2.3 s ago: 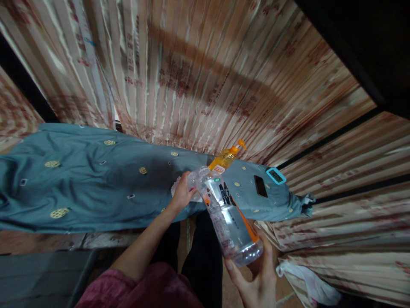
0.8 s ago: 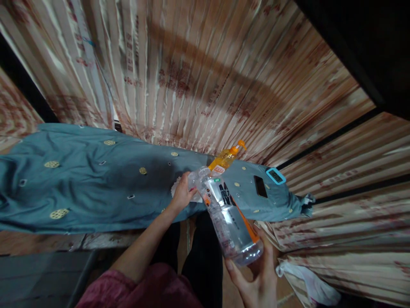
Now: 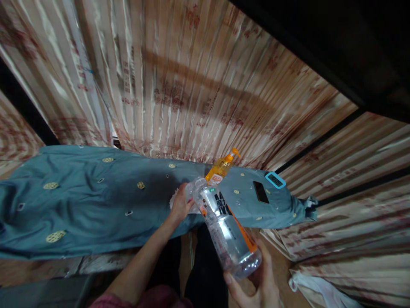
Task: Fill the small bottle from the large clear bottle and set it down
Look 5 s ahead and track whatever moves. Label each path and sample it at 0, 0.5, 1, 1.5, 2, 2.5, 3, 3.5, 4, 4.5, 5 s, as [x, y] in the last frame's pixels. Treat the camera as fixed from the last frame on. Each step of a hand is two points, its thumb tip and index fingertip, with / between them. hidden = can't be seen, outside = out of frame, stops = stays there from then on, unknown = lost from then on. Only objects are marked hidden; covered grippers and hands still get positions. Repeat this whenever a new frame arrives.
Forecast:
right hand: [229, 262]/[251, 238] [229, 263]/[261, 238] [232, 264]/[254, 243] [235, 260]/[261, 236] [238, 258]/[258, 237] [236, 259]/[261, 237] [234, 261]/[260, 238] stops

